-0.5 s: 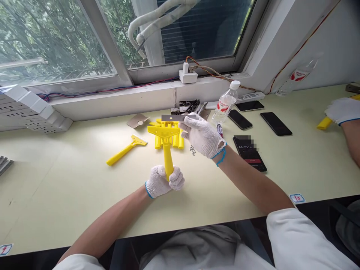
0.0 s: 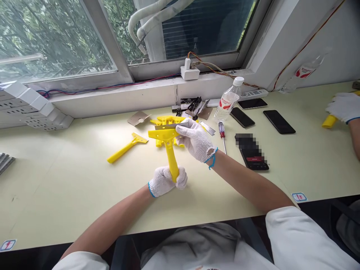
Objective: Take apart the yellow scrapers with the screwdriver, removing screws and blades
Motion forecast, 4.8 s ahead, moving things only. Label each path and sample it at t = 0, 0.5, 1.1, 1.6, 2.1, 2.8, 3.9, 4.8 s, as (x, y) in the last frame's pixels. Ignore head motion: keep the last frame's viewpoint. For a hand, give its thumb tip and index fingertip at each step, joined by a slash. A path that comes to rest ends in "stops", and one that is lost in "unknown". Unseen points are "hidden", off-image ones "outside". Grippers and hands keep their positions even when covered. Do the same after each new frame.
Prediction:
yellow scraper handle: (170, 155) (170, 160) (177, 168) (177, 170) (176, 172) (169, 184) (170, 180) (170, 181)
gray metal scraper blade: (166, 127) (180, 136) (189, 141) (180, 147) (181, 147) (186, 165) (183, 160) (185, 162)
left hand: (175, 175)/(179, 181) (173, 153)/(176, 150) (182, 162)/(183, 162) (185, 163)/(184, 153) (185, 164)/(185, 155) (185, 165)/(186, 165) (183, 158)/(179, 162) (181, 171)/(185, 165)
right hand: (173, 127)/(181, 128) (183, 133)/(188, 135) (195, 142)/(202, 142) (185, 149)/(184, 147) (185, 151)/(186, 151) (187, 164)/(190, 163) (200, 133)/(206, 131) (204, 132)/(199, 132)

